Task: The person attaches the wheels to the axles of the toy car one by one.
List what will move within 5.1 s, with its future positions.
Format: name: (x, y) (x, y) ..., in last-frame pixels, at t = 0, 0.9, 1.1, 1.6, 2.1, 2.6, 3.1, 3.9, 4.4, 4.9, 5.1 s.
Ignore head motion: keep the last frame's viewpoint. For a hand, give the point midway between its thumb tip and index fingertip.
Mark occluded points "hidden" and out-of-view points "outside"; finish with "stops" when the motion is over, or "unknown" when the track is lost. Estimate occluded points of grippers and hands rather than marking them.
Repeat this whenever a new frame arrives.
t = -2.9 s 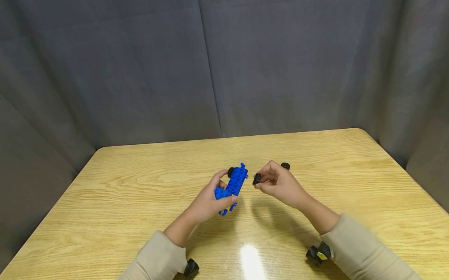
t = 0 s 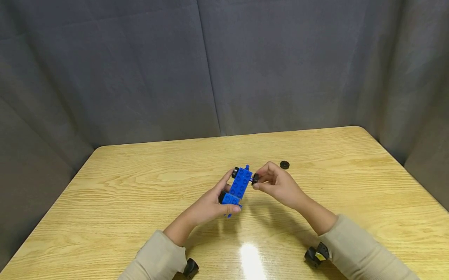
blue toy car: (237, 191) (239, 189) (240, 190) (240, 190) (241, 191) (242, 190) (243, 186) (236, 179) stops
black toy wheel: (255, 179) (256, 179) (256, 178) (254, 177) (255, 179) (255, 177) (256, 172) (247, 165) stops
left hand: (237, 183) (237, 183) (237, 184) (237, 183) (238, 185) (240, 184) (239, 181) (231, 173) stops
right hand: (254, 179) (255, 179) (255, 178) (254, 178) (254, 179) (253, 176) (254, 172) (259, 166) (269, 164) (279, 162) (281, 161)

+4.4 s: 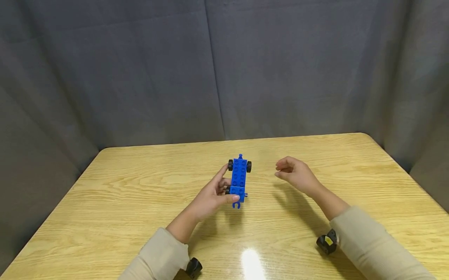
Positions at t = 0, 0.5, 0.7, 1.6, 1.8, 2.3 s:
right hand: (274, 168) (284, 166) stops

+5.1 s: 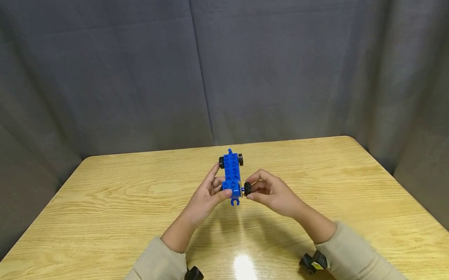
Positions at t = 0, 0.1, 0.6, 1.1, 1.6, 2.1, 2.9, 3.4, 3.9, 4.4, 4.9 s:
blue toy car: (232, 176) (233, 176) (233, 179) (234, 179) (235, 181) (234, 181) (236, 183) (238, 185) (240, 192) (240, 200) (244, 206)
black toy wheel: (241, 159) (242, 159) (241, 162) (242, 161) (243, 165) (242, 164) (246, 167) (249, 170) (253, 179) (256, 189) (261, 199)
black toy wheel: (248, 188) (247, 189) (248, 190) (249, 190) (248, 194) (248, 193) (246, 197) (247, 200) (246, 210) (242, 219) (242, 226)
left hand: (226, 172) (226, 172) (227, 176) (228, 177) (229, 178) (228, 179) (230, 180) (233, 181) (234, 186) (234, 192) (237, 197)
right hand: (247, 188) (247, 187) (246, 190) (247, 190) (246, 193) (246, 192) (244, 196) (247, 197) (254, 186) (256, 174) (256, 182)

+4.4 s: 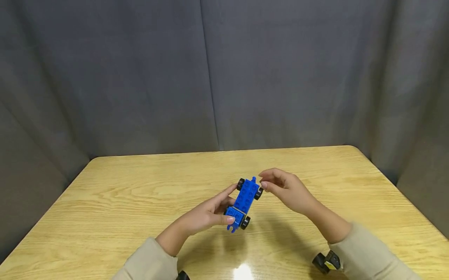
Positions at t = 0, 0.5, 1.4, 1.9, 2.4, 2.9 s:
blue toy car: (243, 203) (247, 209) (246, 203) (246, 196) (245, 194) (244, 192)
black toy wheel: (259, 193) (264, 203) (264, 203) (263, 200) (260, 200) (259, 199)
black toy wheel: (245, 222) (244, 229) (238, 218) (236, 209) (233, 204) (233, 201)
left hand: (237, 195) (240, 200) (233, 194) (231, 192) (230, 187) (231, 185)
right hand: (259, 178) (259, 186) (264, 186) stops

